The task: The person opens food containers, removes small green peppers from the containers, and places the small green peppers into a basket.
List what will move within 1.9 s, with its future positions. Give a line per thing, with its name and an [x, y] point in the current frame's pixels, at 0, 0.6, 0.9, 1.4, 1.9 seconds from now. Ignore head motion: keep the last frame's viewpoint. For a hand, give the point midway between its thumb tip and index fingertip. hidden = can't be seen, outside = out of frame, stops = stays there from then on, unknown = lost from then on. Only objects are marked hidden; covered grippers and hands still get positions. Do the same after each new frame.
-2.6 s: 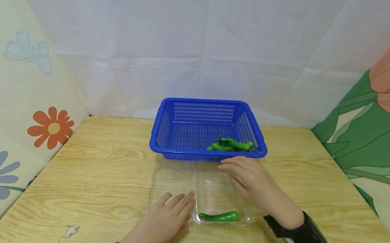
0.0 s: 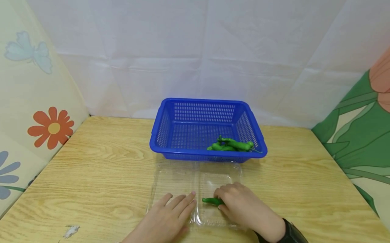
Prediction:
small green pepper: [219, 202] [222, 196] [220, 189] [230, 164] hidden
right hand: [226, 206] [225, 198] [225, 190] [237, 165] unknown

